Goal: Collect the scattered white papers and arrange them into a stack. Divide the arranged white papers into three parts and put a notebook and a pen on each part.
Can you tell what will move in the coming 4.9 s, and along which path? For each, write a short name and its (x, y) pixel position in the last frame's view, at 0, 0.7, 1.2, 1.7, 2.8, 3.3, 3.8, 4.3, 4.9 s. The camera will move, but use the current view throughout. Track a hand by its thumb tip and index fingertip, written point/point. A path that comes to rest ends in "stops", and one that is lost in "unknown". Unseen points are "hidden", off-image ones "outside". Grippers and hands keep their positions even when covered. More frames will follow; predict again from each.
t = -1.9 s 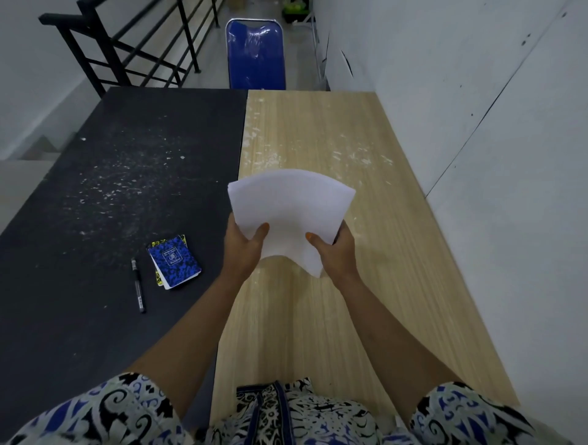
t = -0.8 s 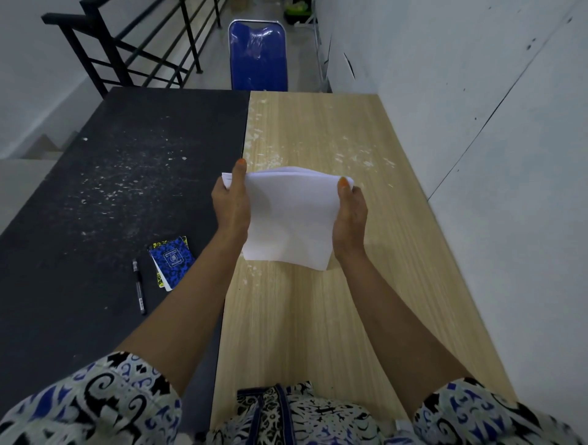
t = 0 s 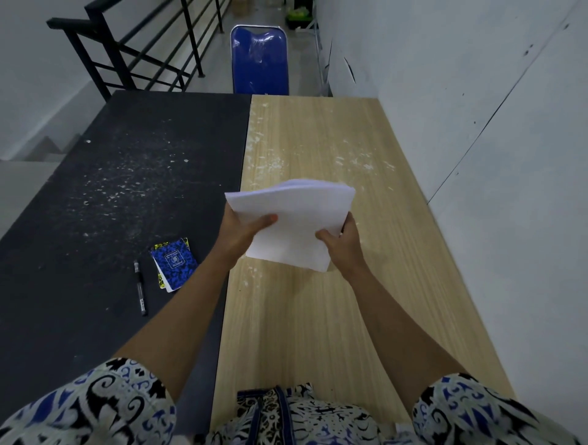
stack of white papers: (291, 223) (293, 269) (304, 299) (302, 302) (311, 302) stops
blue patterned notebook: (175, 264) (175, 264) (175, 264) (175, 264) (148, 261) (124, 271) (167, 251) (166, 255) (181, 277)
left hand: (274, 218)/(261, 201) (267, 248)/(265, 247) (274, 309)/(258, 295) (262, 302)/(242, 290) (178, 269)/(148, 264) (150, 279)/(129, 269) (187, 254)/(181, 246) (161, 227)/(210, 232) (179, 241)/(215, 252)
right hand: (315, 230)/(328, 215) (309, 277)/(312, 266) (331, 301)/(351, 288) (321, 302)/(342, 290) (188, 327)/(207, 309) (184, 329)/(203, 313) (195, 268)/(211, 264) (209, 264)/(218, 274) (233, 229)/(219, 233)

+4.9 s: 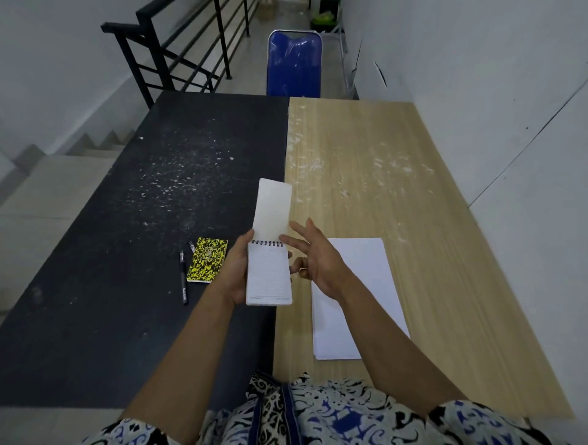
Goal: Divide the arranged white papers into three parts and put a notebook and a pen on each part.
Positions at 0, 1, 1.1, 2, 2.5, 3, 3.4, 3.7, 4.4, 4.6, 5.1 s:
blue patterned notebook: (269, 261) (319, 287) (318, 287) (260, 256) (219, 211) (228, 200) (247, 220) (247, 240) (249, 243) (247, 248) (233, 246)
white paper sheet: hidden (362, 296) (361, 294) (334, 254) (279, 279) (272, 278) (276, 279) (277, 283) (256, 296) (254, 299) (242, 292)
left hand: (253, 230)/(281, 243) (301, 255)/(327, 274) (299, 255)/(325, 273) (241, 226)/(260, 235) (207, 216)/(231, 221) (208, 205)/(236, 210) (229, 216)/(237, 217) (237, 231)/(240, 227) (239, 228)/(247, 225) (238, 231)/(247, 228) (224, 229)/(233, 225)
right hand: (306, 221)/(288, 225) (384, 324)/(410, 318) (395, 322)/(412, 314) (379, 285)/(374, 289) (332, 290)/(326, 288) (327, 285)/(323, 284) (331, 285)/(325, 284) (332, 287)/(326, 287) (276, 223)/(276, 209) (266, 214)/(261, 209) (256, 217)/(250, 210)

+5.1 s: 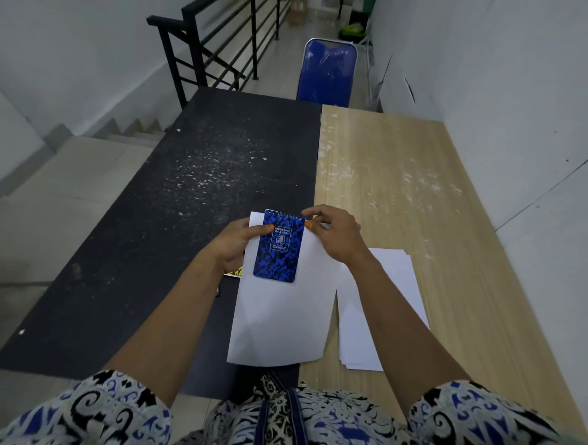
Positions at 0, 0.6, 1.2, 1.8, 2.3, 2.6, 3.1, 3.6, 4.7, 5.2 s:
blue patterned notebook: (279, 246) (275, 249) (272, 253) (241, 221) (214, 187) (211, 184) (210, 170) stops
white paper sheet: (286, 291) (284, 294) (280, 296) (234, 260) (217, 217) (216, 211) (218, 196) (211, 193) stops
black pen: (225, 269) (225, 269) (201, 263) (200, 188) (182, 159) (187, 156) (203, 147) (227, 174) stops
left hand: (274, 228)/(280, 226) (252, 223)/(258, 229) (210, 275)/(196, 277) (228, 223)/(206, 213) (205, 185)/(191, 177) (203, 180)/(192, 174) (205, 166)/(194, 163) (225, 182)/(213, 181) (221, 177)/(217, 173) (221, 174)/(215, 172)
right hand: (305, 220)/(300, 213) (285, 226)/(287, 227) (278, 232)/(281, 231) (247, 203)/(251, 201) (247, 208)/(257, 199) (248, 201)/(252, 196) stops

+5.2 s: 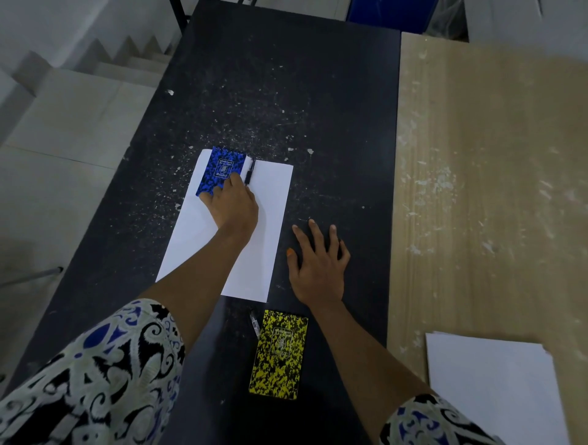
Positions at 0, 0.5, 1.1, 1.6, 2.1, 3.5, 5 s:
yellow patterned notebook: (278, 354) (278, 354) (278, 354) (278, 354) (310, 391) (416, 428) outside
left hand: (242, 188)/(232, 183) (239, 190)/(228, 183) (258, 214)/(241, 204) (296, 341)/(259, 318) (346, 417)/(283, 363) outside/(384, 388) outside/(465, 443)
right hand: (292, 251)/(299, 227) (293, 251)/(299, 228) (289, 257)/(297, 228) (315, 319)/(318, 290) (344, 403)/(346, 372) outside outside

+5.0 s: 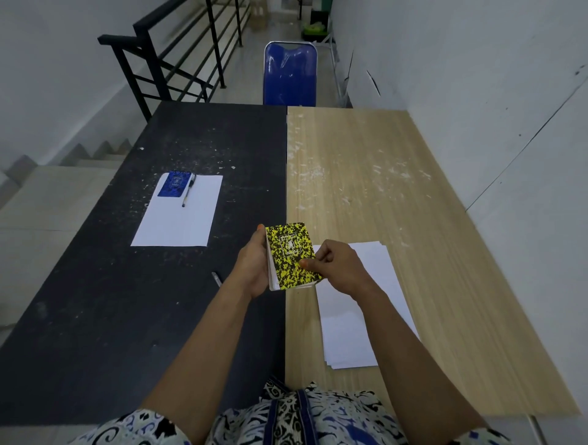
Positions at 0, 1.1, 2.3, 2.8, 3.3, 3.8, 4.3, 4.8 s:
yellow patterned notebook: (292, 256) (310, 280) (344, 287) (336, 281) (330, 282) (321, 287) (320, 293) (319, 288)
left hand: (263, 227)/(288, 237) (310, 265)/(317, 261) (343, 272)/(343, 251) (333, 266)/(333, 246) (325, 267)/(324, 247) (317, 272)/(315, 253) (314, 278)/(311, 259) (313, 274)/(309, 254)
right hand: (300, 262)/(317, 263) (331, 253)/(329, 242) (379, 325)/(415, 316) (410, 323)/(416, 319) (425, 325)/(423, 330) (405, 332)/(414, 332) (413, 325)/(408, 337) (413, 323)/(412, 325)

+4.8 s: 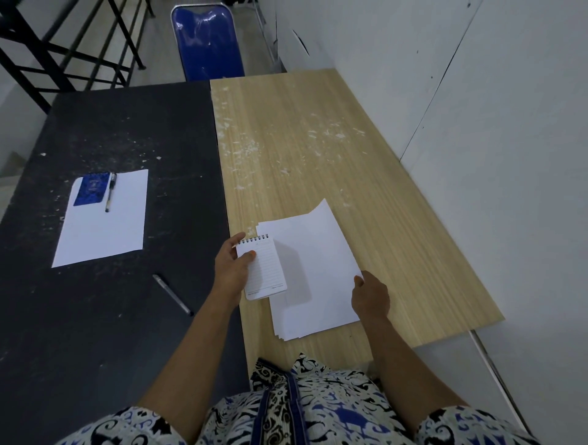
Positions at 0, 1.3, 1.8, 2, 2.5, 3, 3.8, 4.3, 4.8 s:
yellow patterned notebook: (262, 266) (196, 188) (193, 185) (191, 179) (203, 190) (213, 216) (174, 223) (61, 263) (38, 287)
white paper sheet: (315, 269) (258, 250) (255, 250) (255, 252) (256, 259) (256, 261) (219, 262) (119, 298) (96, 318)
black pen with clear barrel: (173, 295) (173, 295) (173, 295) (173, 295) (173, 295) (173, 295) (173, 295) (155, 293) (138, 291)
left hand: (252, 254)/(245, 235) (201, 198)/(184, 182) (199, 208)/(197, 199) (203, 213)/(175, 201) (199, 212)/(190, 190) (203, 211)/(181, 192) (164, 221)/(164, 214) (48, 264)/(42, 256) (25, 287)/(19, 281)
right hand: (359, 277)/(359, 280) (309, 252)/(302, 250) (305, 252)/(299, 250) (303, 255)/(297, 254) (306, 257)/(301, 257) (305, 258)/(300, 257) (279, 250)/(271, 264) (211, 306)/(202, 307) (181, 303)/(173, 305)

